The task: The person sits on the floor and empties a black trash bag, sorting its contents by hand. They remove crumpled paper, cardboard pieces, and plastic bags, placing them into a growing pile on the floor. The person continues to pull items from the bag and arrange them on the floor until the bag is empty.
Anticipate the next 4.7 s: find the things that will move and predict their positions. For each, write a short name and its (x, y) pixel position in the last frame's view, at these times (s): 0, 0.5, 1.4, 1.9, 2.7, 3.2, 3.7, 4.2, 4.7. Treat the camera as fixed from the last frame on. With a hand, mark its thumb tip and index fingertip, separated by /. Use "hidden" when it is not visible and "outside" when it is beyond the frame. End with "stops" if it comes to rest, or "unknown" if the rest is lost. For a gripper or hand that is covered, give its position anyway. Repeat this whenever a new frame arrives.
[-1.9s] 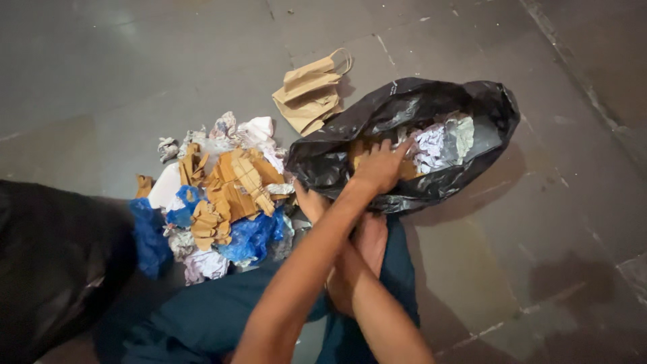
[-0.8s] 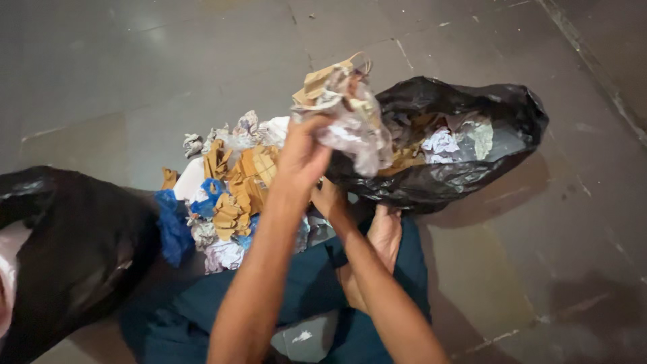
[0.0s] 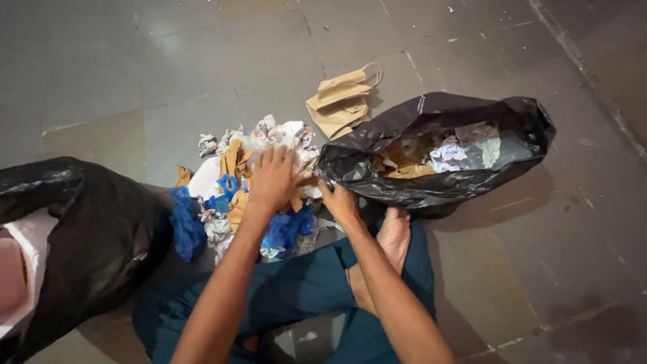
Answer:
small black trash bag: (437, 152) (437, 154) (438, 155) (436, 153) (439, 154) (436, 151) (434, 146) (408, 160) (408, 160)
clear plastic with crumpled paper: (283, 147) (299, 156) (330, 129) stops
rectangular cardboard piece: (409, 172) (409, 172) (423, 181) (409, 144) (280, 148) (272, 156) stops
blue and clear plastic with cardboard scrap: hidden hidden hidden hidden hidden hidden hidden (398, 179) (410, 154)
left hand: (308, 173)/(292, 149) (315, 166)/(305, 156) (410, 182)/(408, 176) (401, 153)/(392, 137) (286, 160)/(270, 144) (313, 174)/(302, 166) (371, 193)/(357, 155) (302, 202)/(299, 170) (280, 199)/(297, 189)
right hand: (319, 183)/(330, 172) (321, 184)/(333, 169) (322, 180)/(333, 173) (319, 181)/(330, 174) (324, 183)/(332, 172) (380, 176)/(383, 180) (413, 143)/(430, 114) (412, 166)/(407, 156) (452, 145)/(455, 134)

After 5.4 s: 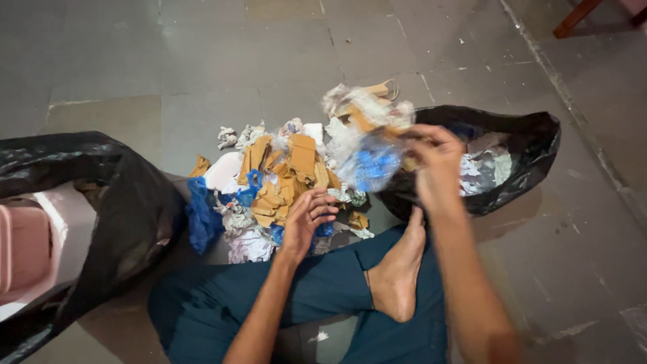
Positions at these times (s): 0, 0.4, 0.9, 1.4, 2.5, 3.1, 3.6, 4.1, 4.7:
blue and clear plastic with cardboard scrap: (372, 152) (331, 174) (356, 175) stops
crumpled white and greenish paper: (483, 170) (483, 170) (470, 174) hidden (332, 161) (346, 140) stops
crumpled newspaper: hidden hidden hidden hidden (462, 178) (462, 178) (464, 180) (477, 156) (353, 123)
left hand: (306, 195)/(323, 189) (311, 197)/(316, 198) (320, 202)/(331, 195) (326, 204)/(338, 197) (318, 206)/(332, 200) (317, 206)/(331, 200) (316, 205)/(329, 200) (317, 206)/(331, 199) (276, 198)/(307, 186)
right hand: (411, 145)/(412, 133) (345, 167)/(342, 149) (451, 168)/(476, 150) (458, 174)/(470, 162) (325, 175)/(341, 142) (471, 160)/(480, 162) (461, 153)/(472, 138) (482, 158)/(491, 162) (339, 164)/(344, 140)

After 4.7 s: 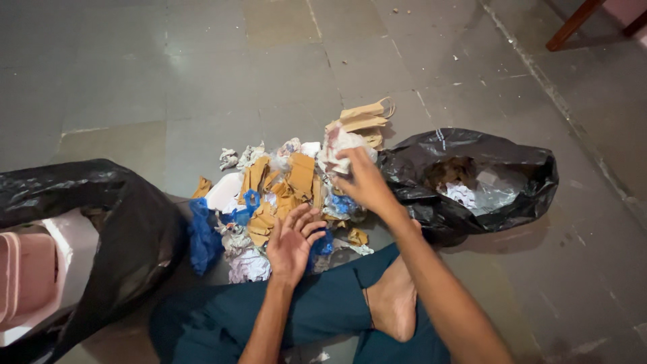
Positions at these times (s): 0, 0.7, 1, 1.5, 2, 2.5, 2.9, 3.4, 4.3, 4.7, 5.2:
crumpled newspaper: (342, 149) (303, 155) stops
large clear plastic bag: (495, 189) (483, 180) (478, 176) (470, 170) (392, 147) (335, 163) (341, 166) stops
crumpled white paper ball: (460, 195) (460, 195) (460, 195) (460, 195) (460, 195) (460, 195) (455, 194) (451, 194) (441, 161) (345, 165) (348, 174)
left hand: (276, 218)/(307, 206) (195, 209)/(230, 182) (209, 209)/(245, 185) (211, 212)/(246, 188) (214, 214)/(250, 191) (215, 215)/(250, 192) (211, 216)/(247, 192) (213, 215)/(249, 192) (206, 228)/(245, 200) (201, 254)/(236, 223) (183, 294)/(227, 250)
right hand: (337, 182)/(342, 159) (468, 184)/(486, 169) (483, 179)/(489, 163) (491, 171)/(499, 160) (421, 148)/(429, 138) (326, 193)/(336, 164) (438, 177)/(445, 165) (450, 187)/(455, 172) (439, 156)/(446, 149) (334, 174)/(342, 158) (345, 175)/(352, 153)

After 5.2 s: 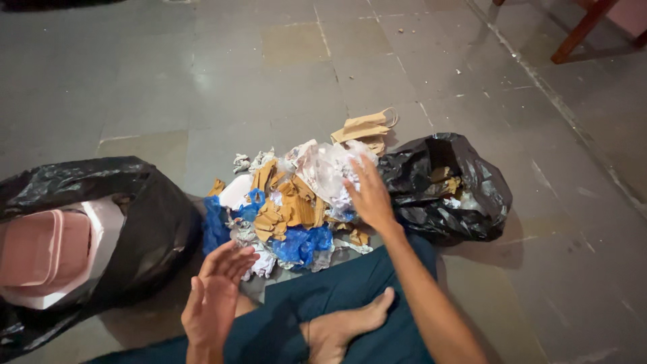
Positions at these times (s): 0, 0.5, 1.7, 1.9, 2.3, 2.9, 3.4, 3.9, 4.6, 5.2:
small black trash bag: (443, 188) (456, 195) (459, 181) (454, 182) (449, 182) (448, 180) (461, 180) (448, 189) (458, 181) (459, 182)
crumpled white paper ball: (350, 180) (369, 190) stops
small translucent white plastic bag: hidden hidden hidden hidden hidden hidden hidden (506, 170) (508, 168) (492, 200)
left hand: (192, 276)/(233, 242) (286, 240)/(298, 233) (394, 198)/(391, 182) (387, 202)/(388, 187) (406, 192)/(406, 185) (387, 128)/(384, 125) (427, 224)/(419, 212) (394, 235)/(418, 185) (431, 173)/(423, 131) (430, 223)/(437, 200)
right hand: (346, 180)/(353, 159) (463, 222)/(483, 210) (465, 201)/(507, 172) (452, 197)/(474, 185) (422, 218)/(430, 222) (459, 196)/(466, 195) (507, 174)/(526, 160) (451, 184)/(487, 167) (467, 169)/(482, 163) (466, 219)/(480, 204)

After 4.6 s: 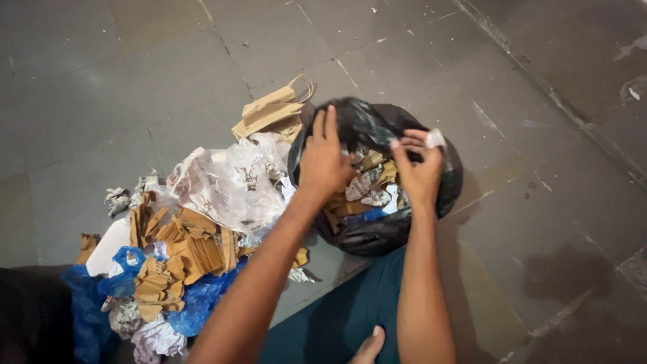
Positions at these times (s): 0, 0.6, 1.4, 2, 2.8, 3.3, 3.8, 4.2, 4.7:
small translucent white plastic bag: (436, 139) (426, 177) (300, 158) (304, 164) (196, 158) (239, 172) (232, 174) stops
crumpled white paper with scraps: hidden hidden hidden hidden (409, 191) (412, 174) (407, 160) (365, 149) (394, 175)
left hand: (354, 156)/(328, 106) (367, 216)/(368, 187) (326, 161)/(323, 149) (343, 181)/(320, 159) (226, 169)/(212, 146) (244, 193)/(245, 177) (283, 180)/(265, 147) (394, 172)/(355, 145) (363, 177)/(354, 161)
right hand: (393, 141)/(408, 129) (407, 195)/(418, 173) (356, 158)/(375, 139) (350, 160)/(345, 153) (400, 186)/(414, 159) (419, 167)/(431, 167) (428, 148)/(436, 127) (392, 158)/(393, 146) (428, 172)/(442, 163)

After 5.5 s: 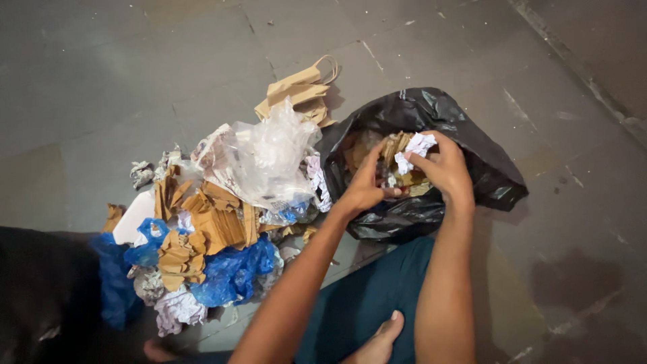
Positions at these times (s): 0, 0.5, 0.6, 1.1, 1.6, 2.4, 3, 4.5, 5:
crumpled white paper with scraps: (412, 153) (388, 156) (367, 146) (274, 163) (287, 179) (284, 180) (284, 180) hidden hidden
small white plastic wad: hidden hidden hidden hidden (380, 163) (387, 161) (362, 170) (238, 170) (238, 170)
torn cardboard scrap: hidden hidden hidden hidden hidden hidden (397, 184) (367, 156) (298, 182)
left hand: (400, 194)/(388, 139) (380, 166)/(377, 134) (367, 157)/(361, 130) (262, 158)/(264, 145) (271, 187)/(274, 154) (386, 191)/(356, 143) (361, 172)/(359, 154) (352, 198)/(320, 152) (285, 156)/(279, 138)
right hand: (409, 155)/(416, 139) (389, 162)/(394, 147) (393, 160)/(393, 145) (400, 165)/(414, 145) (378, 181)/(381, 151) (392, 161)/(398, 157) (396, 156)/(405, 141) (385, 168)/(386, 159) (368, 175)/(370, 160)

